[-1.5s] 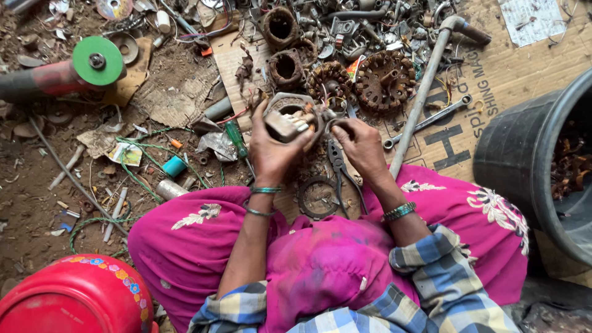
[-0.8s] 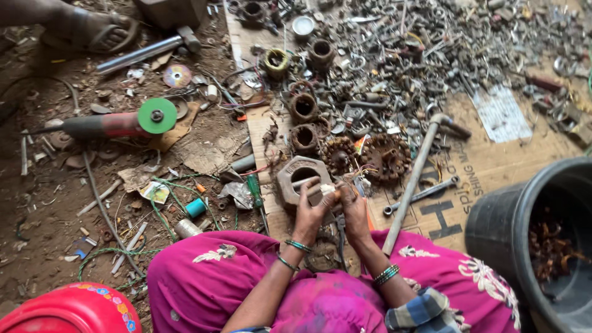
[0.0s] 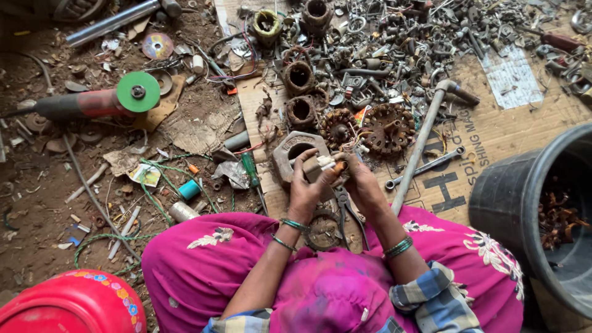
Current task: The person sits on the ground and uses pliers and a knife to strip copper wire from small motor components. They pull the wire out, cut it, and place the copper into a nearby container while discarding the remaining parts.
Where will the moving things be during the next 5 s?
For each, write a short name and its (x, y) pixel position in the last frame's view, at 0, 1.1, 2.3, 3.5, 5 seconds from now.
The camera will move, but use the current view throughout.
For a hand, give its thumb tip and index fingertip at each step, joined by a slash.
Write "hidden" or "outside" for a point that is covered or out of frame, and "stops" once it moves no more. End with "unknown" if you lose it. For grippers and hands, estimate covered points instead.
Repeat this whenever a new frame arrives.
grey metal stator core: (314, 167) (312, 169) (329, 179) (319, 172) (364, 226)
large copper winding bundle with white sleeves: (340, 161) (339, 162) (357, 171) (344, 169) (387, 244)
left hand: (331, 172)/(320, 152) (330, 170)/(314, 152) (354, 203)/(335, 161) (333, 184)/(341, 178) (362, 255)/(374, 205)
right hand: (355, 154)/(334, 160) (341, 177)/(339, 156) (376, 158)/(356, 170) (342, 176)/(346, 169) (410, 145)/(411, 145)

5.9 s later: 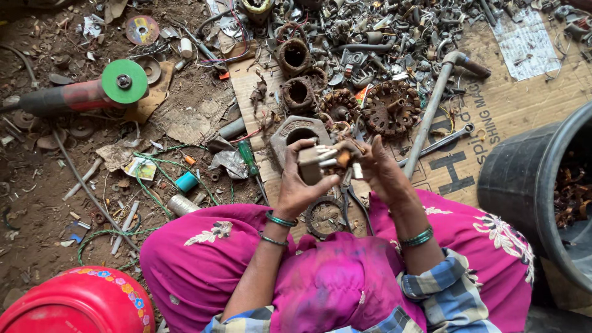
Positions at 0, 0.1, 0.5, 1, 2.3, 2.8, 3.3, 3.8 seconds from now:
grey metal stator core: (312, 164) (322, 166) (328, 169) (321, 166) (298, 166) (299, 166) (300, 167) (306, 157)
dark metal pliers: (349, 194) (349, 194) (349, 194) (349, 194) (356, 208) (368, 222) (361, 254) (330, 218)
large copper winding bundle with white sleeves: (345, 156) (348, 156) (356, 149) (354, 152) (315, 160) (318, 159) (317, 159) hidden
left hand: (339, 182)/(312, 142) (346, 185)/(319, 141) (357, 198)/(314, 138) (349, 186)/(313, 141) (318, 185)/(283, 148) (315, 186)/(279, 148) (315, 182)/(283, 151) (305, 168)/(285, 142)
right hand: (379, 143)/(345, 149) (370, 145)/(347, 148) (359, 155)/(355, 146) (358, 154)/(349, 145) (353, 222)/(369, 197) (364, 196)/(363, 200) (362, 209)/(346, 208) (335, 188)/(340, 191)

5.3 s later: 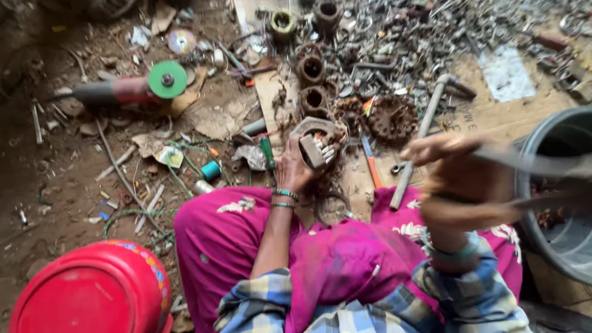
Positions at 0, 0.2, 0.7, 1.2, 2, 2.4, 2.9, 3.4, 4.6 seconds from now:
grey metal stator core: (313, 151) (325, 155) (311, 151) (314, 153) (296, 146) (291, 144) (292, 141) (316, 152) (308, 152)
dark metal pliers: (536, 180) (347, 152) (350, 158) (507, 152) (371, 158) (352, 177) (336, 183) hidden hidden
large copper winding bundle with white sleeves: (327, 146) (328, 146) (329, 144) (333, 148) (323, 147) (325, 150) (317, 142) hidden (331, 179)
left hand: (314, 161)/(300, 137) (319, 165)/(309, 136) (318, 170)/(300, 138) (320, 169)/(301, 136) (312, 164)/(285, 133) (313, 160)/(282, 131) (304, 151)/(287, 128) (299, 145)/(313, 140) (281, 139)/(300, 132)
right hand: (394, 163)/(378, 153) (346, 173)/(341, 162) (343, 172)/(337, 164) (391, 178)/(390, 145) (364, 172)/(369, 169) (344, 176)/(358, 150) (332, 164)/(339, 140) (329, 169)/(326, 154) (397, 144)/(396, 136)

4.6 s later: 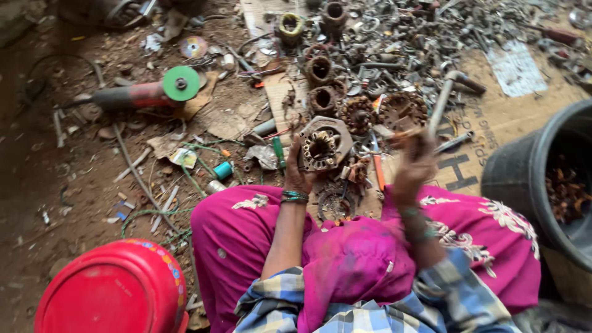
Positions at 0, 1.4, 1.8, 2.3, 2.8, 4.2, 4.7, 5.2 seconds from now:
grey metal stator core: (320, 150) outside hidden hidden hidden hidden hidden hidden
small copper wire bunch with white sleeves: (407, 139) (360, 133) (361, 147) (368, 141) (362, 160) (354, 173) (358, 170) (358, 166)
left hand: (294, 137)/(312, 130) outside outside (227, 238)/(213, 211) (357, 173)/(357, 163) (338, 165)/(340, 180) (352, 183)/(354, 174) (351, 180)/(349, 169)
right hand: (410, 140)/(409, 133) (363, 133)/(358, 129) (360, 152)/(362, 150) (374, 149)/(365, 144) (370, 158)/(359, 151) (366, 174)/(363, 165) (362, 164)/(353, 159) (364, 165)/(358, 158)

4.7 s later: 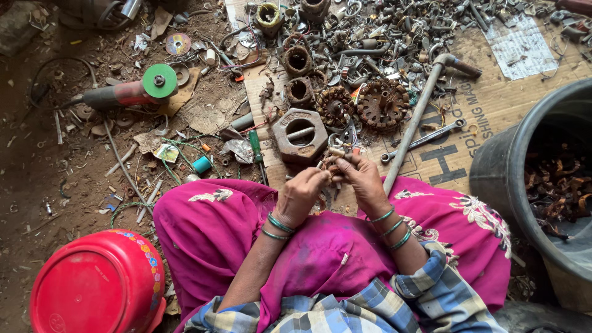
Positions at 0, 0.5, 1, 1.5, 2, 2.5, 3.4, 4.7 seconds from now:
small copper wire bunch with white sleeves: (333, 166) (332, 162) (335, 163) (333, 162) (336, 161) (334, 171) (319, 180) (324, 181)
left hand: (325, 180)/(326, 170) (325, 176)/(324, 165) (326, 175)/(322, 161) (323, 181)/(326, 172) (327, 175)/(325, 174) (282, 167)/(280, 167) (312, 169)/(314, 182) (317, 173)/(319, 184)
right hand: (339, 159)/(332, 154) (338, 161)/(334, 153) (344, 158)/(339, 150) (342, 159)/(336, 151) (349, 153)/(344, 144) (341, 163)/(332, 156) (324, 179)/(322, 168) (325, 177)/(319, 173)

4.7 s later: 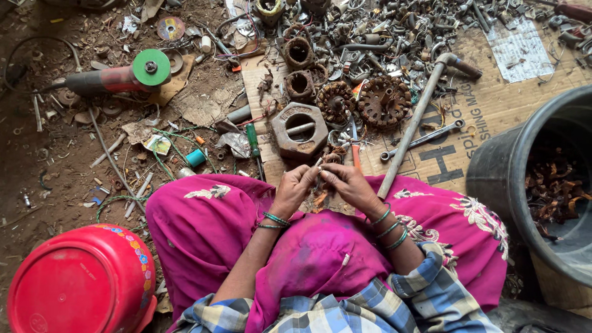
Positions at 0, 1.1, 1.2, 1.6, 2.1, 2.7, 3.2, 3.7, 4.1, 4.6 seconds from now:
small copper wire bunch with white sleeves: (322, 178) (326, 172) (326, 172) (322, 176) (336, 161) (498, 119) hidden hidden hidden hidden
left hand: (315, 169)/(316, 181) (316, 174)/(323, 175) (316, 176)/(321, 171) (315, 170)/(315, 162) (286, 153)/(287, 154) (243, 152)/(233, 153) (250, 151)/(234, 143) (319, 164)/(317, 143) (320, 159)/(321, 144) (316, 157)/(320, 156)
right hand: (323, 174)/(317, 169) (328, 176)/(326, 171) (328, 175)/(326, 169) (324, 173)/(322, 172) (344, 154)/(340, 153) (499, 122)/(496, 112) (346, 155)/(339, 145) (347, 166)/(338, 161) (344, 160)/(339, 151) (344, 161)/(338, 155)

